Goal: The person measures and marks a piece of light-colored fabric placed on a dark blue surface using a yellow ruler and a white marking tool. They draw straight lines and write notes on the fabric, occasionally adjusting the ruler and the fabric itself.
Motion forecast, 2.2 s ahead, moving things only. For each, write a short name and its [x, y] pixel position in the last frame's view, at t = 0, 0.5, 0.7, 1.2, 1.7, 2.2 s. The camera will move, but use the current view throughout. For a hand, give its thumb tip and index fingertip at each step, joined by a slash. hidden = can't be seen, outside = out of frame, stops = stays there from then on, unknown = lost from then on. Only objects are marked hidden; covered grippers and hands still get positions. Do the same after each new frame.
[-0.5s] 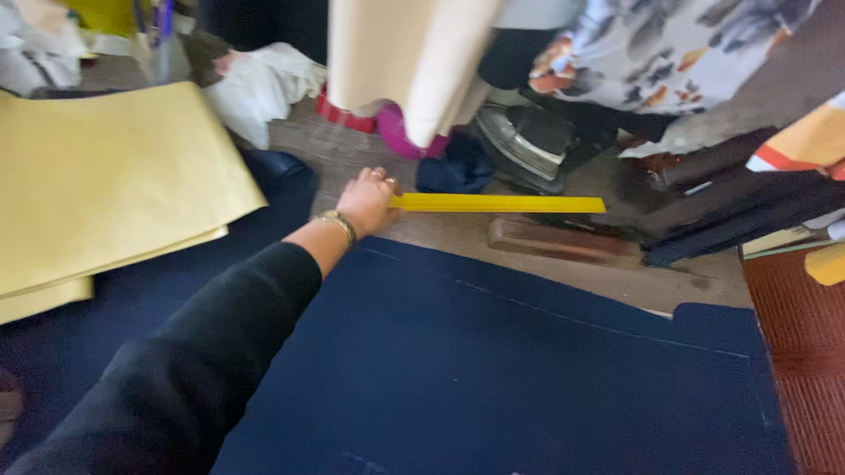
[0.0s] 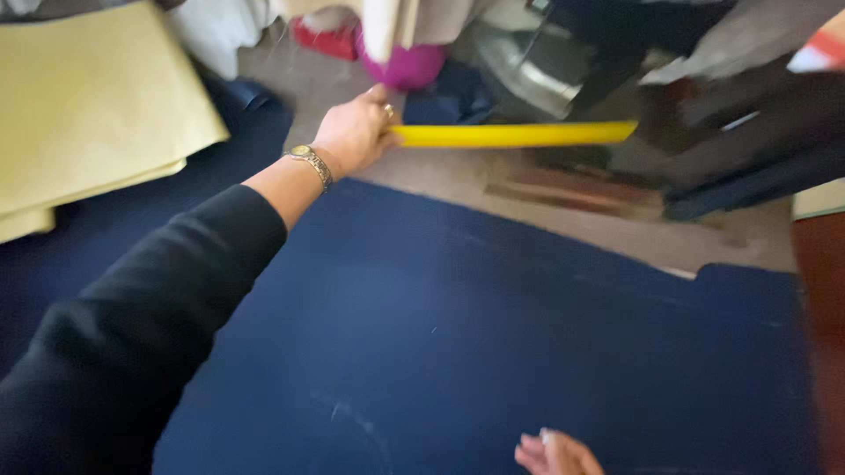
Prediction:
yellow ruler: [508, 135] [371, 281] [297, 289] [187, 435] [219, 380] [213, 333]
left hand: [398, 141]/[388, 131] [331, 466]/[323, 458] outside outside outside outside/[119, 459]

